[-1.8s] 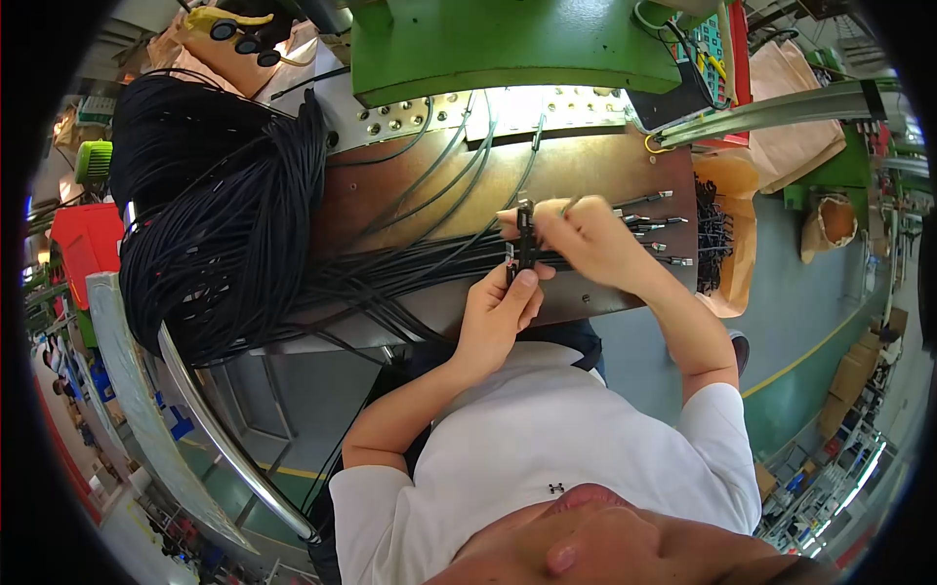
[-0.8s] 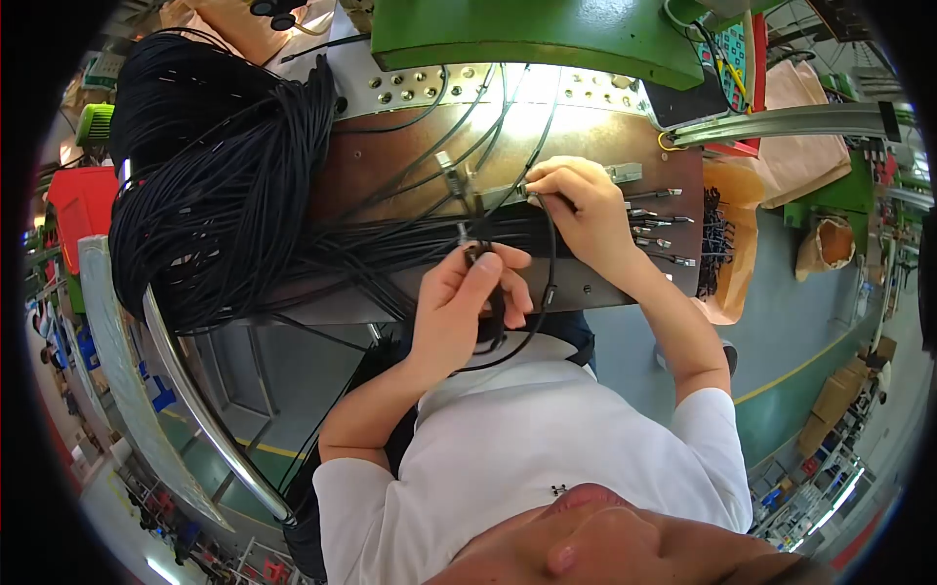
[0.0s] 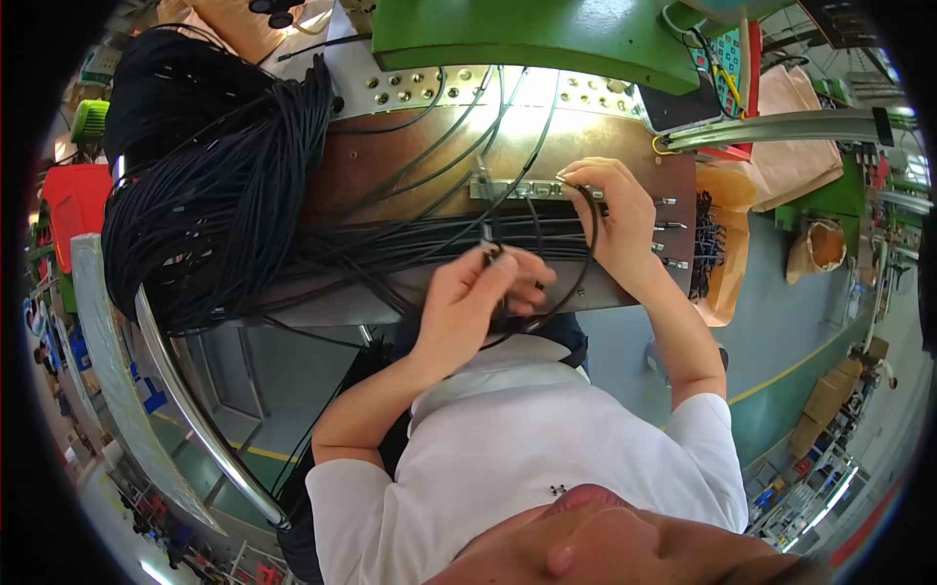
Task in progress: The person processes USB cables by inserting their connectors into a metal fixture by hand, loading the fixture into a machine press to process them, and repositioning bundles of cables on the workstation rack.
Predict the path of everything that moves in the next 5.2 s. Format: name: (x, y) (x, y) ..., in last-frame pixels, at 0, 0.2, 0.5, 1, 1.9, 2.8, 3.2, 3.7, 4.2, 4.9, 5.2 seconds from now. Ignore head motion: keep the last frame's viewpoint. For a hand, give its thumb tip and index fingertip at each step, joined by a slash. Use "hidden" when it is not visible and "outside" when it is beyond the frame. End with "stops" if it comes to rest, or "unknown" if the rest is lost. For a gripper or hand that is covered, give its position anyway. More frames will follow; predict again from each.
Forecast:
slotted metal fixture bar: (548, 189) (550, 188) (552, 186) (554, 189) (556, 190) (556, 190) (548, 188) (556, 195) (556, 195) (540, 204) (500, 37)
slotted metal fixture bar: hidden hidden hidden hidden hidden (512, 32) (512, 32) (512, 32) (517, 37) (535, 120) (535, 120)
bunch of black USB cables: (505, 271) (521, 256) (530, 248) (537, 252) (567, 251) (561, 257) (568, 246) (554, 251) (554, 251) (552, 269) (514, 144)
bunch of black USB cables: (483, 135) (483, 135) (483, 135) (483, 135) (483, 135) (483, 135) (483, 135) (493, 107) (487, 130) hidden hidden
left hand: (509, 252)/(537, 258) (524, 255)/(552, 264) (536, 250)/(558, 265) (537, 251)/(555, 265) (551, 250)/(569, 262) (521, 255)/(513, 265) (563, 263)/(563, 250) (492, 116)/(498, 96) (509, 50)/(542, 82) (383, 205)/(419, 216) (536, 120)/(557, 158)
right hand: (567, 196)/(572, 182) (555, 201)/(555, 190) (557, 201)/(559, 190) (564, 192)/(565, 186) (613, 187)/(615, 175) (636, 194)/(637, 179) (599, 209)/(603, 201) (628, 143)/(617, 120) (565, 30)/(557, 39) (565, 207)/(558, 174) (529, 59)/(513, 27)

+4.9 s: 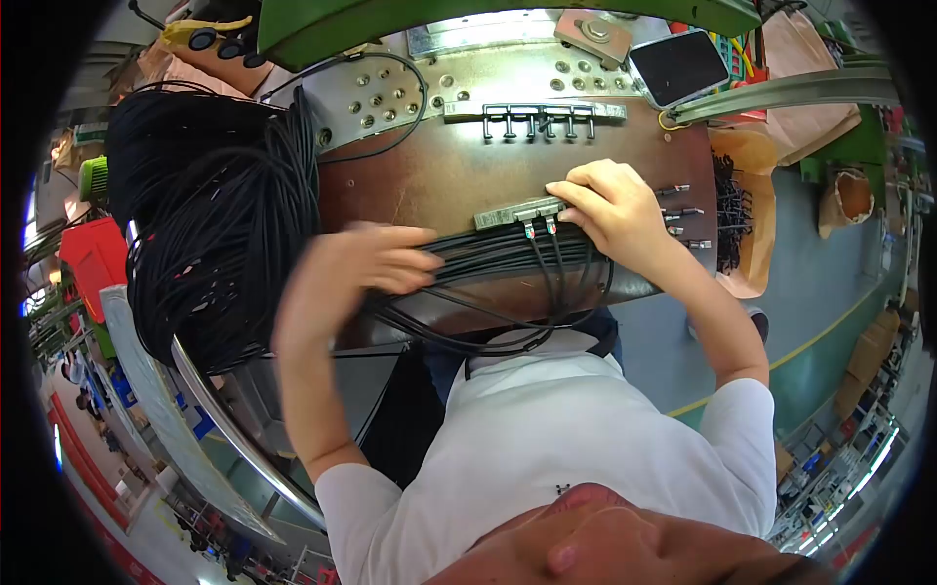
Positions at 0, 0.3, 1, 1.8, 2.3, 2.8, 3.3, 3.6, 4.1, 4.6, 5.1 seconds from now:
slotted metal fixture bar: (548, 206) (473, 37) (494, 33) hidden hidden hidden hidden hidden hidden hidden hidden
slotted metal fixture bar: (534, 111) (534, 111) (534, 111) (534, 111) (534, 111) (534, 111) (534, 111) (534, 111) (534, 111) (551, 125) (553, 186)
bunch of black USB cables: (564, 278) (503, 156) (486, 124) (478, 128) stops
bunch of black USB cables: hidden hidden hidden hidden hidden hidden hidden (477, 221) (663, 251) (530, 239) (500, 257)
left hand: (383, 239)/(424, 240) (524, 125)/(553, 162) (453, 35)/(440, 13) (449, 366)/(458, 357) (403, 324)/(397, 313) (444, 341)/(434, 317) (486, 263)/(478, 219) (482, 227)/(474, 223) (660, 265)/(653, 279) (538, 240)/(561, 246) (498, 233)/(523, 230)
right hand: (574, 206)/(561, 172) (510, 53)/(485, 23) (541, 31)/(549, 38) (765, 226)/(776, 211) (650, 276)/(654, 261) (651, 318)/(653, 309) (587, 144)/(576, 113) (731, 196)/(742, 170) (717, 256)/(709, 230) (559, 139)/(563, 109) (578, 164)/(563, 156)

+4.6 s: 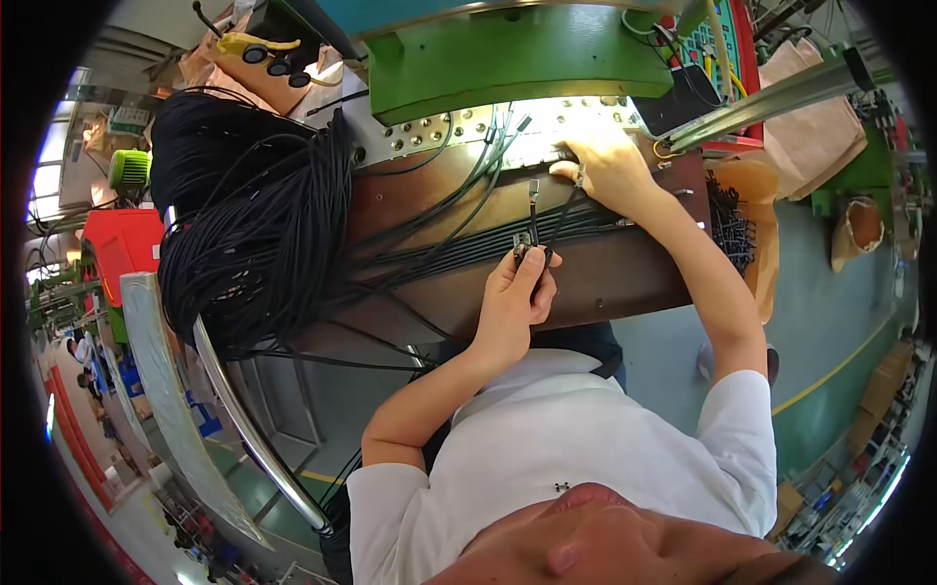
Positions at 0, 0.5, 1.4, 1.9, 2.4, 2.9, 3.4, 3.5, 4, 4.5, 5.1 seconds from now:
slotted metal fixture bar: (556, 155) (553, 205) (549, 199) (546, 202) (545, 201) (553, 201) (549, 200) (552, 202) (553, 207) (565, 216) (563, 208)
bunch of black USB cables: (530, 249) (505, 264) (520, 256) (517, 264) (553, 261) (553, 264) (567, 260) (572, 262) (546, 276) (542, 297) (563, 279)
left hand: (536, 248)/(557, 256) (502, 242)/(525, 242) (517, 251)/(545, 255) (493, 239)/(518, 243) (551, 262)/(572, 271) (528, 223)/(548, 232) (558, 230)/(566, 249) (569, 240)/(563, 247) (480, 310)/(471, 303) (322, 336)/(315, 352) (513, 207)/(513, 195)
right hand: (561, 166)/(565, 140) (573, 185)/(559, 176) (551, 211)/(537, 202) (565, 223)/(550, 207) (580, 224)/(574, 209) (594, 210)/(593, 201) (599, 210)/(594, 199) (596, 215)/(588, 205) (608, 216)/(601, 204) (627, 209)/(626, 199) (608, 216)/(612, 205)

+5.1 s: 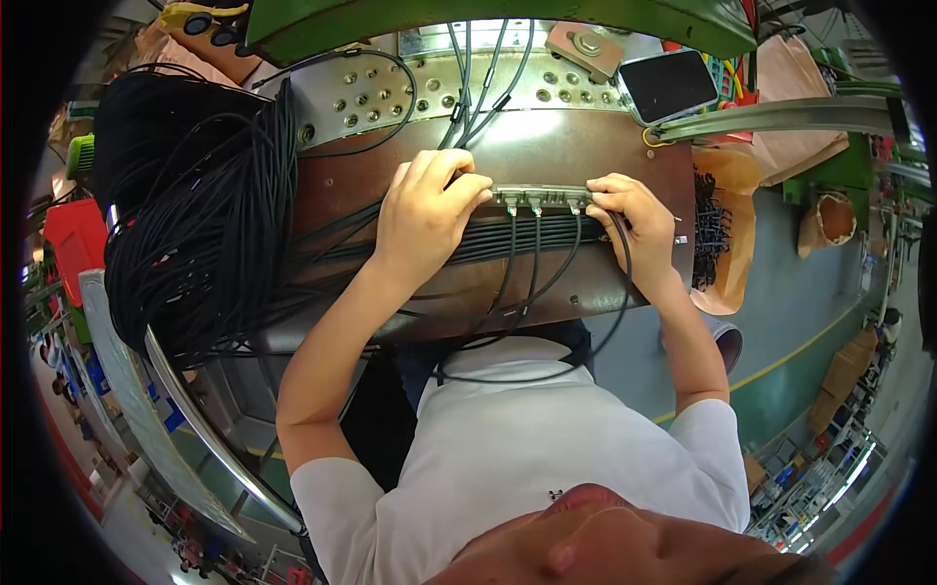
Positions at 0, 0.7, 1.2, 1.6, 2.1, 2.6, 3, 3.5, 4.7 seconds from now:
slotted metal fixture bar: (476, 32) (476, 32) (484, 33) (504, 98) (520, 110) stops
slotted metal fixture bar: (542, 197) (547, 203) (547, 203) (547, 203) (483, 76) (491, 61) (496, 51) (501, 41) hidden
bunch of black USB cables: (471, 117) (471, 117) (471, 137) (134, 225) hidden hidden hidden hidden hidden
bunch of black USB cables: (539, 278) (538, 278) (538, 278) (538, 278) (490, 206) (457, 108) (466, 117) (472, 117) (438, 142)
black plastic molding runner: hidden hidden hidden (508, 116) (518, 134) stops
left hand: (485, 196)/(485, 182) (438, 45)/(453, 49) (481, 70)/(520, 98) (116, 200)/(152, 182) (526, 219)/(548, 261) (508, 9)/(529, 30) (441, 44)/(423, 38) (451, 39)/(433, 25) (379, 320)/(370, 307)
right hand: (591, 209)/(598, 199) (609, 144)/(596, 123) (530, 24)/(529, 34) (535, 118)/(538, 83) (525, 102)/(519, 71) outside (525, 44)/(538, 35) (532, 34)/(549, 32) (618, 296)/(629, 279)

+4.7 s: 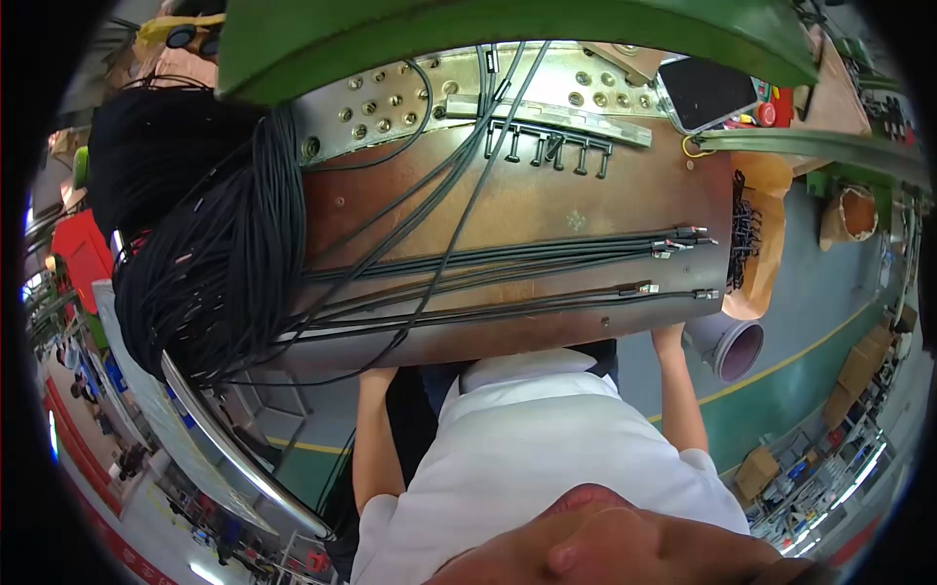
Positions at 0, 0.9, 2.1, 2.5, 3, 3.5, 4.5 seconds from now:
slotted metal fixture bar: (549, 117) (549, 117) (549, 117) (555, 150) (539, 239) (547, 234) (548, 234)
bunch of black USB cables: (505, 254) (510, 258) (555, 252) (519, 253) (514, 251) (479, 269) (497, 300)
left hand: (399, 330)/(390, 315) (497, 274)/(514, 237) (579, 280)/(595, 291) (519, 270)/(545, 270) (515, 269)/(539, 265) (456, 289)/(489, 285) (478, 314)/(517, 315)
right hand: (644, 302)/(655, 284) (601, 133)/(627, 99) (597, 290)/(554, 258) (578, 172)/(577, 140) (556, 231)/(552, 219) (534, 255)/(530, 250) (551, 241)/(543, 238)

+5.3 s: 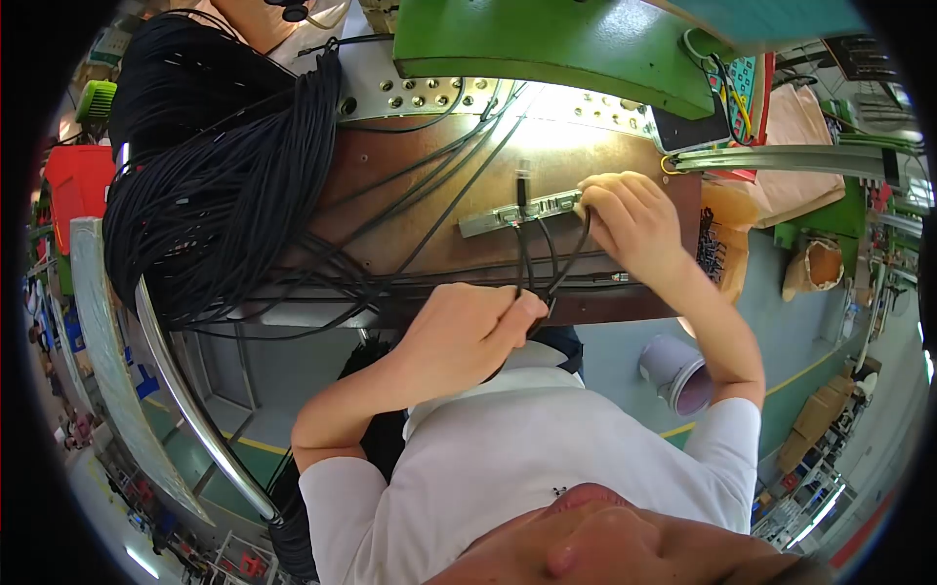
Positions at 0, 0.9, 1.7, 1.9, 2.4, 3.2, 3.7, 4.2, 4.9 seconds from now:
slotted metal fixture bar: (534, 209) (531, 204) (553, 202) (553, 202) (553, 202) (553, 202) (553, 202) (553, 202) (513, 34)
slotted metal fixture bar: hidden hidden hidden (535, 45) (535, 45) (535, 45) (548, 48) (523, 100) (565, 118)
bunch of black USB cables: (480, 132) (480, 132) (480, 132) (480, 132) (480, 132) (494, 121) (520, 136) (151, 154) hidden
bunch of black USB cables: (536, 285) (553, 268) (560, 266) (562, 259) (565, 266) (549, 277) (549, 277) (549, 277) (509, 145)
black plastic molding runner: hidden hidden hidden hidden hidden hidden hidden (521, 119) (579, 139)
left hand: (533, 302)/(534, 332) (564, 280)/(549, 303) (575, 283)/(540, 306) (572, 275)/(541, 295) (567, 282)/(542, 295) (527, 49)/(537, 57) (548, 87)/(570, 112) (150, 122)/(171, 128) (527, 97)/(560, 131)
right hand: (585, 213)/(577, 204) (577, 210)/(569, 200) (613, 184)/(620, 169) (604, 194)/(613, 179) (624, 184)/(625, 166) (617, 151)/(608, 137) (623, 56)/(586, 79) (558, 125)/(563, 99) (549, 48)/(563, 32)

